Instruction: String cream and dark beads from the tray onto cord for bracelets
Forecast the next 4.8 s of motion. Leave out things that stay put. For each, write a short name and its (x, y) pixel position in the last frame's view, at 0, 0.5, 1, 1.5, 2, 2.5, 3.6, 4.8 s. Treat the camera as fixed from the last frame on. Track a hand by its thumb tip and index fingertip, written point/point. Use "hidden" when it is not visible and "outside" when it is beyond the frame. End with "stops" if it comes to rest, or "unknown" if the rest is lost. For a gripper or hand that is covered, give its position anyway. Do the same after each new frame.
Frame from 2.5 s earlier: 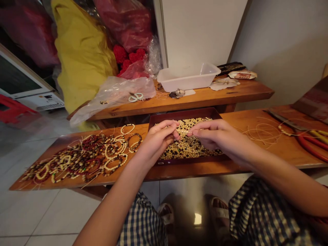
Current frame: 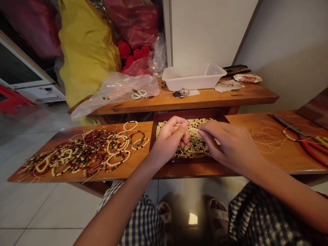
right hand: (202, 134)/(200, 134) (202, 136)/(199, 137) (200, 136)/(197, 140) (199, 137)/(196, 135) (198, 139)/(195, 138) (200, 137)/(201, 137) (200, 137)/(197, 139) (197, 134)/(197, 145)

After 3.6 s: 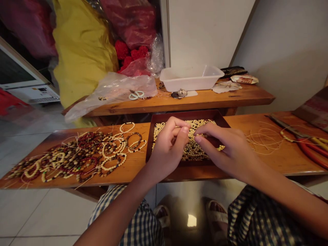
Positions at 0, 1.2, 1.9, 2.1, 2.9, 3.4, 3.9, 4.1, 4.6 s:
cord strung with cream and dark beads: (192, 132) (191, 133) (194, 137) (194, 136) (194, 136) (195, 137) (190, 141) (190, 141) (192, 141)
left hand: (189, 128)/(189, 131) (186, 127)/(187, 131) (196, 137)/(195, 139) (195, 135)/(194, 142) (191, 137)/(191, 137) (192, 143)/(193, 143) (187, 141)/(190, 140) (186, 141)/(190, 139) (192, 143)/(196, 145)
right hand: (198, 139)/(196, 142) (195, 137)/(195, 147) (200, 140)/(199, 145) (201, 143)/(201, 145) (207, 133)/(206, 140) (203, 134)/(199, 136) (193, 147)/(192, 147) (194, 146)/(194, 150) (193, 141)/(195, 146)

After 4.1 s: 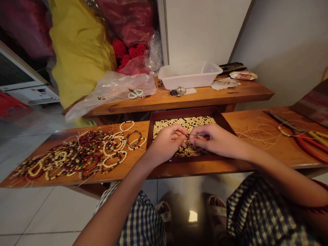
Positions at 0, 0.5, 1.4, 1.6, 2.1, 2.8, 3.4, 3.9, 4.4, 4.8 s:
cord strung with cream and dark beads: (188, 137) (190, 137) (175, 128) (176, 128) (172, 119) (197, 127) (198, 125) (199, 126) (200, 126) (198, 120)
left hand: (185, 138)/(188, 136) (190, 139)/(194, 141) (177, 129)/(177, 131) (177, 130)/(177, 131) (176, 121)/(175, 123) (199, 128)/(199, 124) (199, 126)/(200, 125) (199, 127)/(200, 126) (200, 128)/(200, 127) (198, 124)/(200, 121)
right hand: (193, 142)/(193, 146) (191, 137)/(193, 142) (217, 129)/(215, 132) (214, 129)/(216, 133) (212, 122)/(209, 125) (205, 120)/(200, 120) (211, 111)/(205, 112) (212, 108)/(207, 111) (213, 106)/(208, 109) (206, 113)/(202, 114)

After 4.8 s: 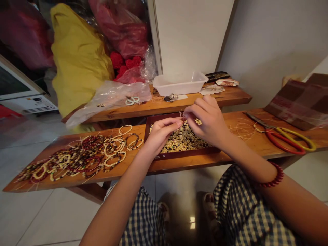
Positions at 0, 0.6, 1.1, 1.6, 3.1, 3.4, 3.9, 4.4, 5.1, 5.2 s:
cord strung with cream and dark beads: (182, 120) (174, 121) (178, 127) hidden hidden (182, 123) (175, 125) (179, 128) (179, 129) (179, 125)
short thin piece of cord: (188, 116) (189, 118) (196, 132) (206, 149) (204, 154) stops
left hand: (183, 124)/(184, 121) (176, 121)/(177, 120) (182, 128)/(183, 130) (189, 136)/(191, 140) (183, 136)/(186, 138) (182, 128)/(183, 129) (178, 127)/(178, 127) (179, 130)/(181, 131) (185, 133)/(185, 135) (182, 130)/(184, 134)
right hand: (188, 115)/(186, 116) (196, 125)/(187, 118) (207, 149)/(206, 151) (210, 156)/(208, 157) (207, 166)/(207, 165) (211, 141)/(207, 136) (175, 124)/(177, 126) (185, 125)/(183, 129) (181, 128)/(178, 127) (181, 128)/(177, 123)

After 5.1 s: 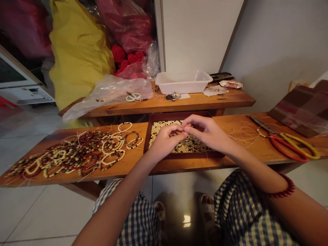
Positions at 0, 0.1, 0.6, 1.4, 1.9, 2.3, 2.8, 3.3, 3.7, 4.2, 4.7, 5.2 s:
cord strung with cream and dark beads: (183, 130) (183, 126) (180, 125) (185, 131) (185, 124) (185, 125) (184, 122) (186, 128) (183, 123) (183, 128) (184, 126) (187, 126)
left hand: (188, 134)/(189, 137) (186, 132)/(187, 136) (181, 128)/(184, 128) (185, 130)/(190, 129) (182, 127)/(184, 126) (183, 127)/(184, 127) (176, 119)/(176, 118) (180, 119)/(178, 121) (183, 125)/(183, 124) (191, 133)/(189, 134) (187, 130)/(189, 133) (191, 128)/(191, 133)
right hand: (185, 129)/(182, 128) (185, 129)/(181, 124) (185, 132)/(180, 123) (190, 126)/(186, 124) (187, 127)/(184, 125) (187, 125)/(185, 126) (190, 124)/(192, 128) (194, 124)/(199, 126) (189, 129)/(185, 129) (193, 132)/(185, 135) (190, 129)/(187, 132) (194, 128)/(189, 129)

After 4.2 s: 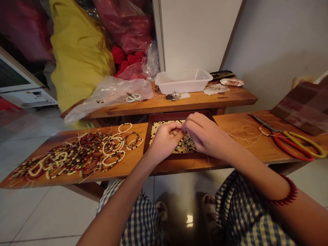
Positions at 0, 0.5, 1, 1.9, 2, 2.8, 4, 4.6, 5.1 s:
cord strung with cream and dark beads: (182, 128) (183, 126) (186, 126) (183, 125) (184, 125) (185, 126) (183, 131) (186, 133) (186, 136)
left hand: (191, 133)/(188, 134) (186, 130)/(189, 133) (190, 128)/(191, 133) (191, 133)/(186, 122) (187, 132)/(184, 122) (184, 131)/(188, 125) (184, 134)/(183, 140) (186, 135)/(184, 137) (190, 132)/(186, 137)
right hand: (193, 132)/(184, 135) (190, 129)/(187, 132) (193, 127)/(189, 129) (185, 128)/(183, 127) (185, 129)/(183, 123) (186, 131)/(190, 135) (191, 131)/(187, 136) (189, 129)/(188, 133) (193, 131)/(188, 134)

